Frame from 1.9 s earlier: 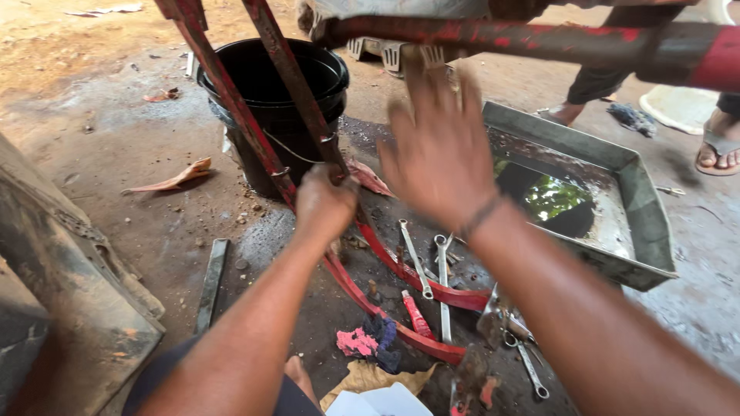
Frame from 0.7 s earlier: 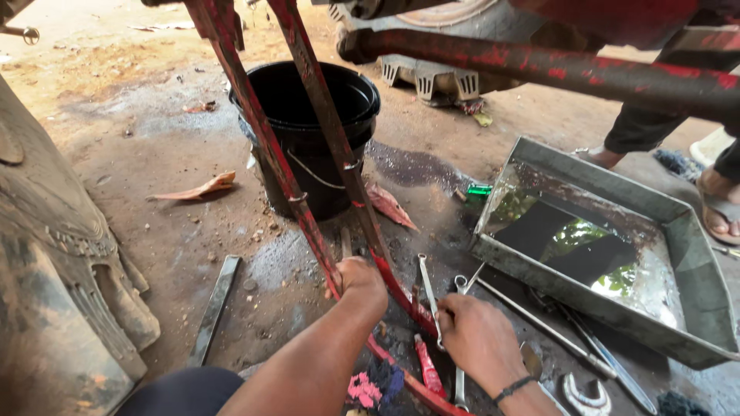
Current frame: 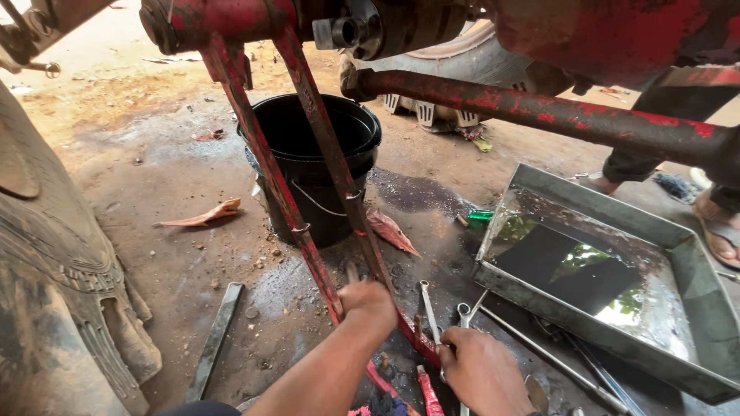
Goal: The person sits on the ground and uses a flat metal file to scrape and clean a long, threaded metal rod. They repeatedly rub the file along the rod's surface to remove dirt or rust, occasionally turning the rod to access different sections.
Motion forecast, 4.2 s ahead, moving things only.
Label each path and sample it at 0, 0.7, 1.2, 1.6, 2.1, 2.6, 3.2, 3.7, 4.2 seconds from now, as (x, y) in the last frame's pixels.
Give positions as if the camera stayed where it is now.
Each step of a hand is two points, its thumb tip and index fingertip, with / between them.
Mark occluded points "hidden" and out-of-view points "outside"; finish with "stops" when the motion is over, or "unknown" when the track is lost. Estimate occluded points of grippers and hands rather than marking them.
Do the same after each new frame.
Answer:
rusty threaded rod (coil spring): (351, 274) (369, 277) (365, 285) (378, 279) (340, 250) (338, 267) (397, 266) (402, 285) hidden
flat metal file: hidden hidden hidden hidden hidden hidden (423, 314) (425, 331) (411, 344)
left hand: (376, 304)/(371, 299) (363, 225)/(356, 243) (346, 217)/(353, 227) (365, 232)/(364, 212) (337, 214)/(325, 209) (327, 223)/(327, 222) (411, 269)/(410, 260) (415, 296)/(411, 274) (402, 311)/(393, 309)
right hand: (443, 349)/(444, 341) (390, 343)/(390, 335) (352, 335)/(350, 317) (329, 321)/(331, 307) (347, 320)/(350, 321) (390, 317)/(385, 312) (423, 335)/(434, 294) (429, 352)/(433, 310) (417, 357)/(410, 320)

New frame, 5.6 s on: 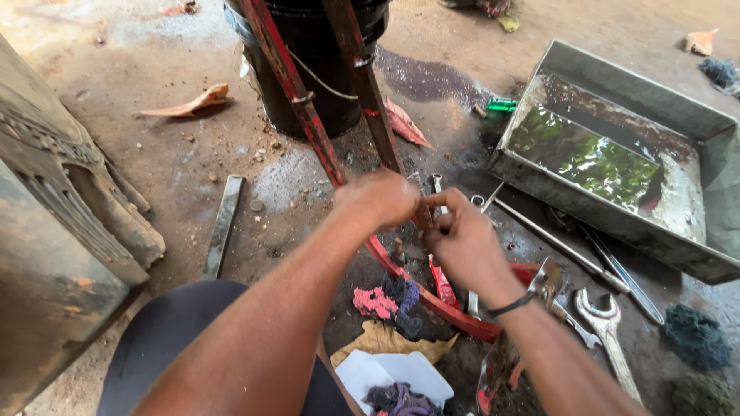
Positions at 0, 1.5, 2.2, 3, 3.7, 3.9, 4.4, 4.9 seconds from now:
rusty threaded rod (coil spring): hidden hidden hidden (441, 182) (445, 175) (436, 169) (457, 166) (448, 172)
flat metal file: (423, 217) (426, 212) (428, 209) (434, 190) (441, 182) (468, 176) (459, 164) (476, 170)
left hand: (408, 199)/(392, 199) (402, 191)/(384, 191) (421, 205)/(394, 202) (414, 190)/(418, 210) (442, 195)/(452, 210) (441, 193)/(447, 190) (456, 181)/(455, 175) (442, 179)/(453, 178)
right hand: (433, 240)/(428, 210) (426, 216)/(425, 189) (431, 224)/(431, 194) (448, 212)/(446, 185) (461, 192)/(462, 186) (481, 185)/(484, 178) (484, 182)/(487, 172) (493, 184)/(492, 173)

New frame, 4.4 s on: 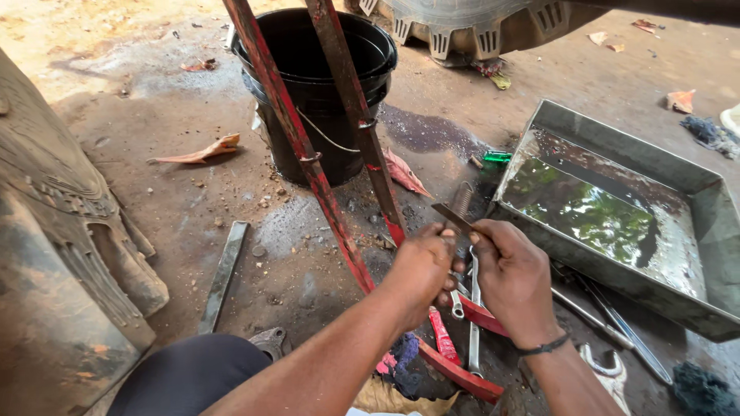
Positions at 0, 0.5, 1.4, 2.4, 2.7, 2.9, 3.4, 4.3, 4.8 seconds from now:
rusty threaded rod (coil spring): (456, 222) (446, 227) (456, 241) (435, 240) (426, 250) stops
flat metal file: (457, 221) (474, 227) (463, 220) (453, 219) (460, 214) (465, 231) (469, 224) (455, 243) (479, 221)
left hand: (454, 237)/(453, 230) (441, 233)/(451, 232) (447, 230)/(459, 234) (427, 211)/(446, 221) (422, 202)/(436, 221) (427, 201)/(436, 221) (429, 208)/(444, 223) (421, 199)/(439, 214) (426, 196)/(447, 218)
right hand: (482, 239)/(484, 230) (491, 241)/(489, 231) (486, 237)/(485, 228) (487, 237)/(482, 225) (489, 233)/(484, 222) (492, 245)/(487, 234) (497, 243)/(497, 235) (481, 254)/(479, 244) (506, 236)/(505, 230)

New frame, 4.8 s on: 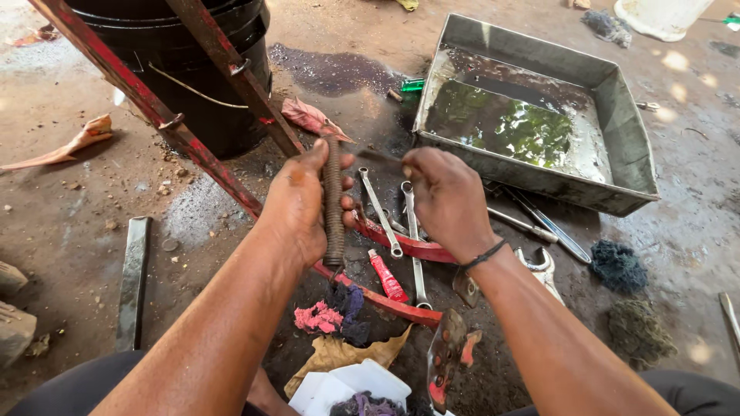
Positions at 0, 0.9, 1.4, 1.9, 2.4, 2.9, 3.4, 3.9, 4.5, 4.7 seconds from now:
rusty threaded rod (coil spring): (333, 202) (360, 187) (340, 177) (350, 186) (356, 182) (356, 186) (362, 174) (359, 169) (356, 166) (360, 172)
flat metal file: (382, 157) (373, 146) (385, 145) (383, 139) (373, 146) (394, 153) (389, 141) (362, 149) (390, 146) (378, 158)
left hand: (320, 142)/(350, 162) (357, 171)/(367, 163) (355, 166)/(353, 154) (356, 162)/(362, 157) (372, 178)/(369, 185) (366, 166)/(371, 180) (359, 161)/(371, 174) (369, 178)/(365, 185) (357, 171)/(364, 173) (354, 171)/(362, 178)
right hand: (412, 168)/(409, 161) (402, 163)/(399, 155) (413, 162)/(412, 152) (420, 161)/(415, 146) (412, 167)/(408, 157) (420, 162)/(418, 155) (416, 160)/(416, 149) (400, 168)/(395, 157) (417, 164)/(411, 154) (413, 175)/(405, 161)

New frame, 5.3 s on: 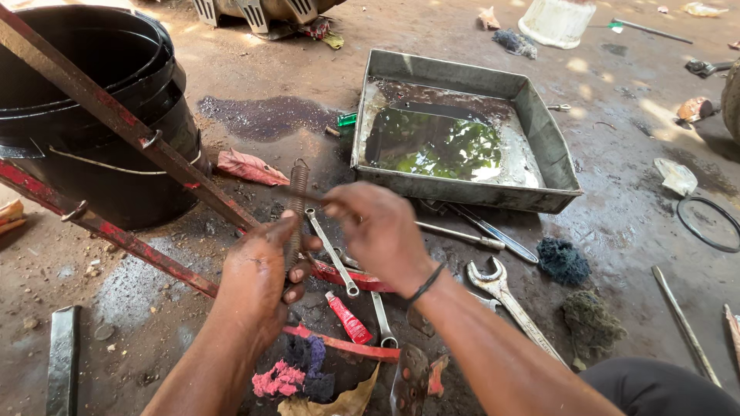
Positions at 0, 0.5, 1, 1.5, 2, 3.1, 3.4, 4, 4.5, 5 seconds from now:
rusty threaded rod (coil spring): (294, 222) (293, 216) (290, 221) (296, 219) (287, 223) (275, 208) (261, 216) (278, 214) stops
flat metal file: (308, 196) (290, 211) (320, 194) (311, 189) (277, 208) (278, 213) (302, 205) (268, 226) (293, 219) (311, 207)
left hand: (286, 220)/(301, 227) (296, 227)/(301, 229) (297, 228)/(299, 226) (290, 220)/(304, 229) (285, 218)/(295, 228) (257, 216)/(275, 222) (246, 216)/(266, 227) (217, 201)/(275, 232) (237, 208)/(268, 232) (230, 207)/(266, 230)
right hand: (338, 211)/(329, 201) (334, 221)/(322, 207) (343, 204)/(343, 195) (335, 204)/(335, 193) (310, 227)/(308, 218) (315, 227)/(315, 219) (330, 220)/(330, 210) (311, 240)/(303, 230) (316, 229)/(315, 221) (331, 220)/(331, 210)

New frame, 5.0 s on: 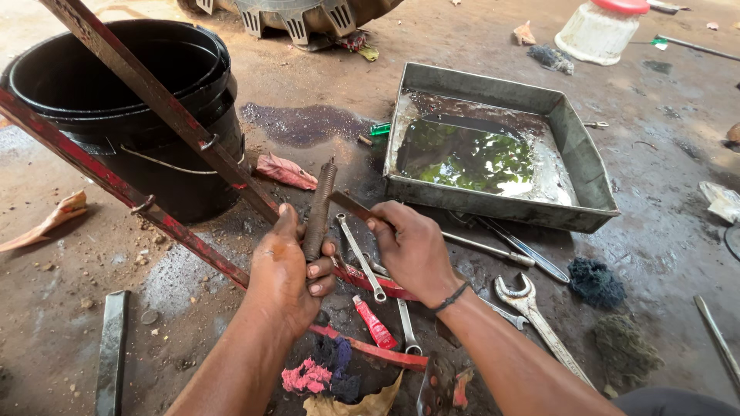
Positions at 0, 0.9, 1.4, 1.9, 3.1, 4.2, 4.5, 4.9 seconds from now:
flat metal file: (354, 208) (349, 198) (305, 228) (317, 226) (323, 220) (317, 217) (346, 202) (343, 198)
left hand: (282, 204)/(311, 227) (287, 203)/(322, 229) (303, 219)/(318, 228) (298, 216)/(308, 226) (270, 193)/(316, 218) (270, 190)/(314, 218) (295, 204)/(320, 221) (293, 206)/(316, 225)
right hand: (371, 221)/(372, 212) (364, 216)/(365, 211) (335, 242)/(338, 235) (339, 240)/(344, 233) (343, 233)/(344, 226) (349, 229)/(350, 219) (366, 219)/(369, 212) (363, 217)/(366, 213)

